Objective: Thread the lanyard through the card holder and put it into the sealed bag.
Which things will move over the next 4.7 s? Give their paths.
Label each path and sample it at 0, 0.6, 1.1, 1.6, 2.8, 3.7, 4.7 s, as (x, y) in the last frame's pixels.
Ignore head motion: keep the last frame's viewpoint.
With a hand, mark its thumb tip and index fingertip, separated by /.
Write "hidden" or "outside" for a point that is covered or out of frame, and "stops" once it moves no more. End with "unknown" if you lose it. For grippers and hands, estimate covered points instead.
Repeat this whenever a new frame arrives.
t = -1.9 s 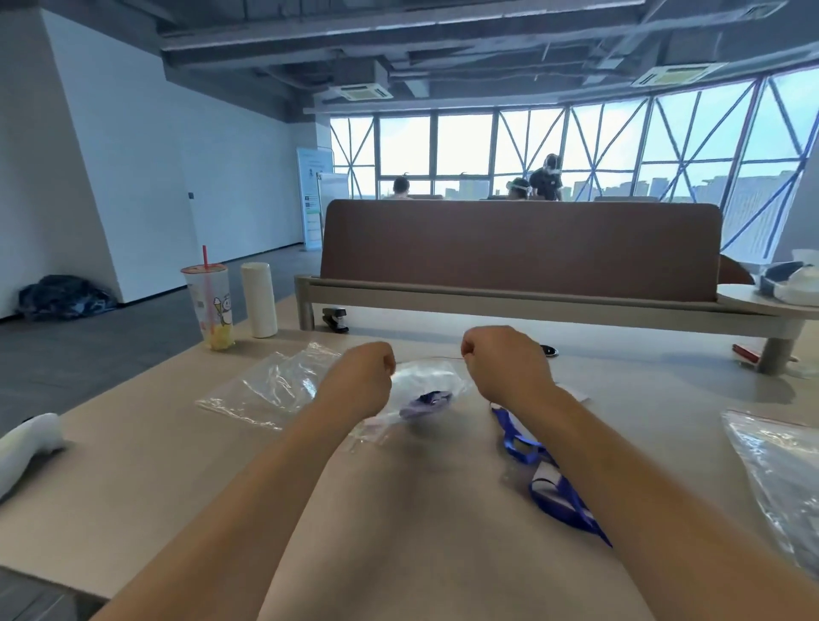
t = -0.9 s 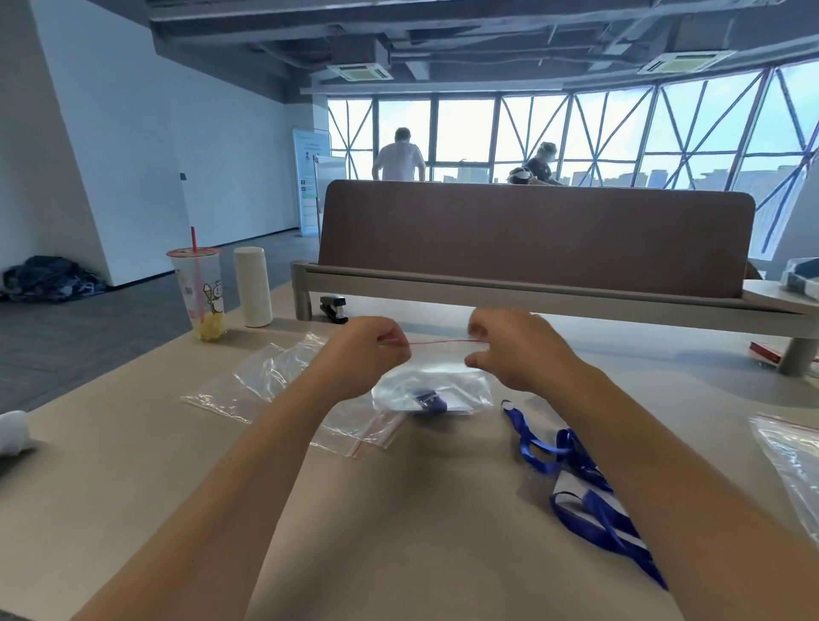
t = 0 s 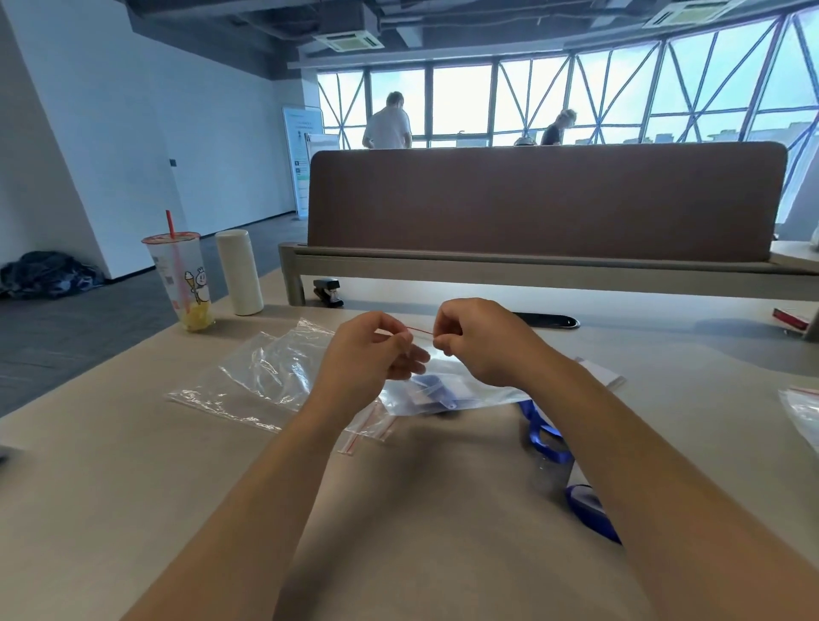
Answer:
clear zip bag with packed badge and blue lanyard: (445, 382) (450, 388) (444, 385) (439, 384) (436, 394) (452, 387) (453, 343)
left hand: (402, 332)/(408, 340) (412, 338)/(413, 347) (414, 343)/(413, 347) (405, 338)/(405, 341) (412, 359)/(411, 359) (417, 343)/(418, 347) (360, 290)/(374, 296)
right hand: (434, 336)/(432, 336) (422, 340)/(421, 340) (433, 346)/(429, 350) (448, 347)/(447, 352) (453, 357)/(452, 359) (466, 341)/(468, 344) (536, 267)/(528, 274)

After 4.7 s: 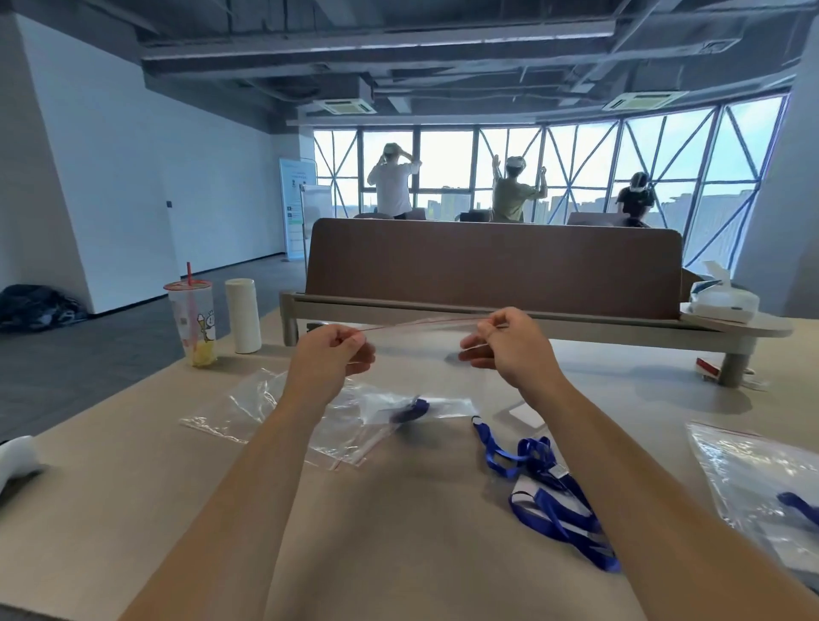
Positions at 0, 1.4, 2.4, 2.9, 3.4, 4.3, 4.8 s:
clear zip bag with packed badge and blue lanyard: (420, 375) outside outside (809, 555) (798, 502) stops
left hand: (354, 336)/(364, 341) (810, 262)/(818, 271) (714, 409)/(717, 416) (696, 428)/(701, 426) (714, 404)/(702, 400) (500, 394)/(492, 396) (497, 405)/(490, 403)
right hand: (485, 322)/(480, 327) outside outside outside outside (510, 419)/(536, 410) (508, 418)/(546, 407)

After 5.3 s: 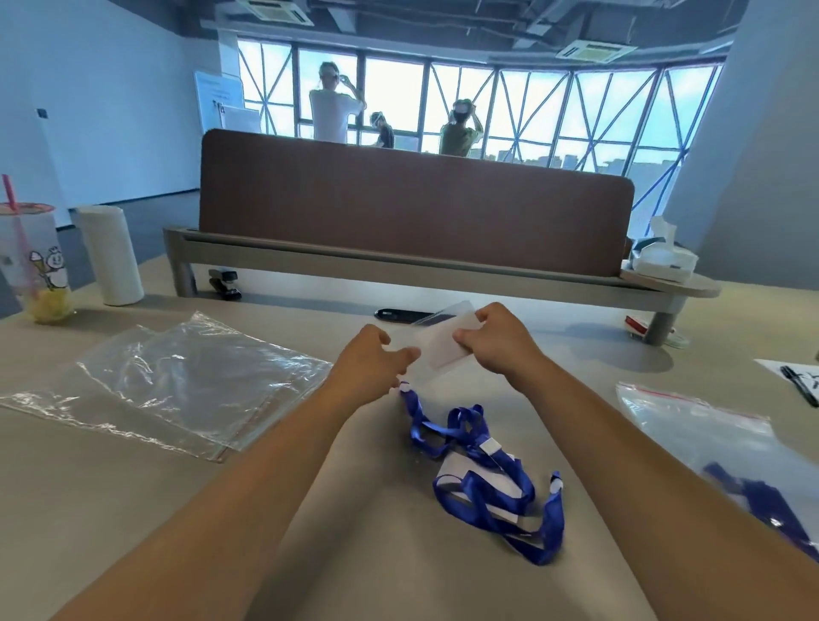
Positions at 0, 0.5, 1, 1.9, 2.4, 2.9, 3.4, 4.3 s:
clear card holder with white card: (438, 342) (360, 343) (316, 337) (374, 396) (375, 405) (367, 410) (330, 318) (334, 358)
blue lanyard: (445, 428) (444, 426) (427, 400) (436, 399) (435, 402) (422, 377) (396, 404) (366, 347)
left hand: (417, 346)/(390, 340) (324, 357)/(330, 339) (291, 342)/(305, 330) (342, 360)/(353, 369) (357, 377)/(350, 379) (342, 377)/(345, 374) (295, 322)/(291, 320) (313, 336)/(320, 336)
right hand: (457, 325)/(471, 315) (398, 398)/(428, 397) (383, 374)/(377, 378) (367, 349)/(364, 347) (357, 361)/(357, 357) (381, 341)/(376, 343) (347, 358)/(338, 379) (370, 345)/(358, 346)

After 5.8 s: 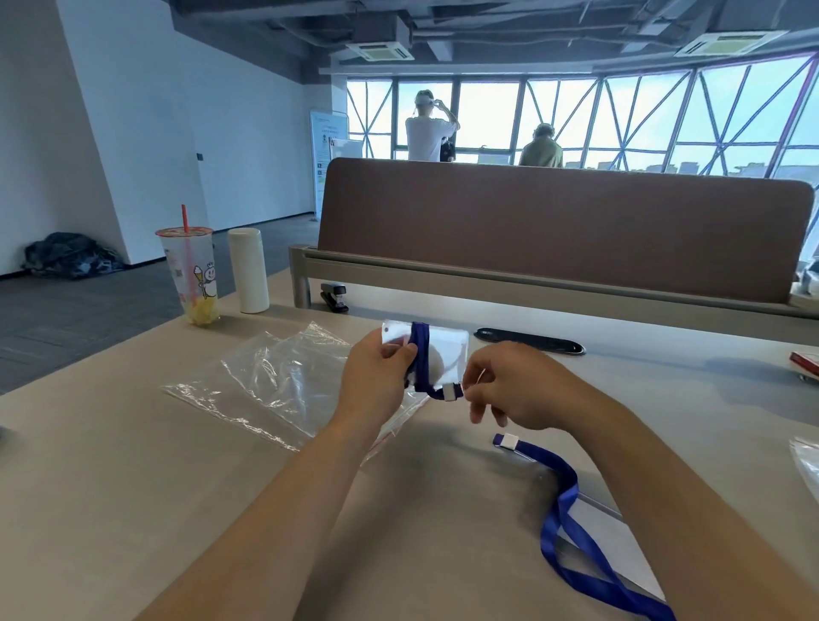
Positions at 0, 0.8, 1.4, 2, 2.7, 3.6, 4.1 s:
clear zip bag with red seal: (310, 382) (310, 382) (310, 382) (333, 387) (352, 386) (373, 389) (381, 396)
clear card holder with white card: (429, 355) (474, 406) (486, 416) (494, 422) (505, 404) (495, 416) (477, 404)
blue lanyard: (422, 365) (460, 399) (458, 402) (467, 410) (478, 392) (467, 405) (464, 387)
left hand: (408, 344)/(412, 341) (456, 380)/(455, 371) (452, 375)/(450, 364) (398, 423)/(384, 424) (411, 397)/(402, 399) (429, 377)/(427, 387) (451, 391)/(446, 397)
right hand: (468, 388)/(463, 391) (465, 367)/(466, 361) (468, 367)/(466, 362) (474, 381)/(473, 372) (486, 359)/(487, 352) (470, 374)/(473, 362) (478, 365)/(487, 371)

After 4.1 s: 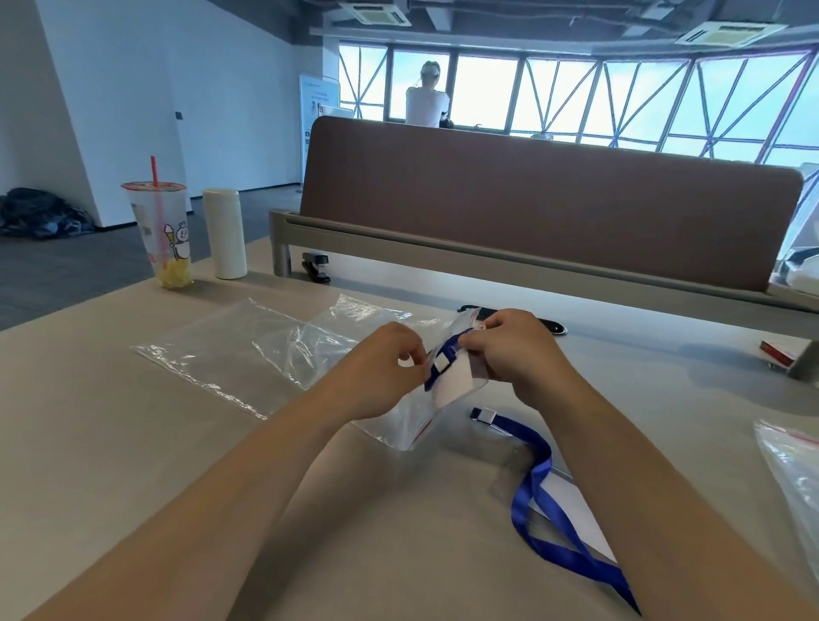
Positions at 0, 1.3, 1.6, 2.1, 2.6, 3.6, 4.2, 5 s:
clear zip bag with red seal: (358, 365) (393, 383) (390, 385) (403, 331) (414, 339) (406, 370) (412, 387) (418, 389)
clear card holder with white card: (457, 376) (402, 415) (396, 425) (396, 349) (394, 363) (390, 386) (390, 401) (395, 400)
blue lanyard: (444, 359) (412, 398) (422, 411) (389, 353) (394, 365) (406, 389) (407, 397) (414, 395)
left hand: (431, 362)/(425, 369) (406, 350)/(405, 357) (384, 439)/(359, 423) (332, 305)/(350, 302) (352, 296)/(358, 304) (379, 312)/(380, 315) (387, 319)/(387, 328) (386, 321)/(389, 328)
right hand: (460, 337)/(468, 343) (468, 335)/(456, 340) (472, 359)/(459, 358) (494, 293)/(484, 275) (490, 298)/(500, 300) (415, 316)/(415, 324) (398, 322)/(396, 327) (398, 325)/(396, 329)

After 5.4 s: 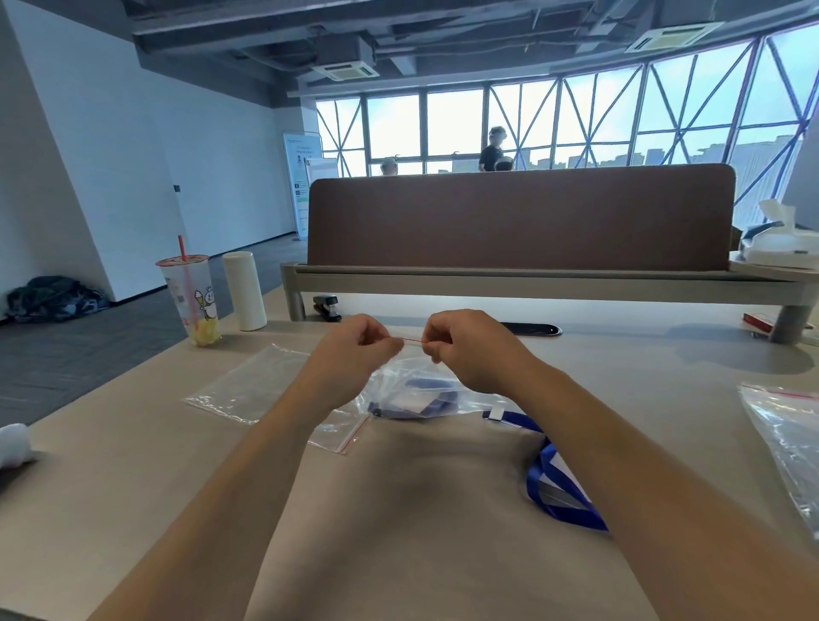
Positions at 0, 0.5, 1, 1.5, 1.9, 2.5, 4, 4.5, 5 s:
clear zip bag with red seal: (429, 388) (416, 384) (422, 388) (420, 390) (412, 383) (407, 381) outside outside outside
clear card holder with white card: (415, 401) (405, 402) (409, 404) (413, 404) (401, 405) (413, 409) outside outside outside
blue lanyard: (427, 397) (419, 399) (419, 406) (418, 407) (416, 401) (426, 404) outside outside outside
left hand: (398, 339)/(392, 344) (385, 346)/(383, 349) (404, 349)/(409, 355) (411, 347)/(417, 355) (394, 345)/(398, 350) (324, 357)/(328, 361) (718, 107)/(730, 103) outside (807, 293)/outside
right hand: (426, 344)/(420, 347) (441, 348)/(444, 357) (432, 351)/(434, 352) (433, 351)/(436, 351) (456, 334)/(455, 336) (487, 313)/(482, 320) outside outside outside

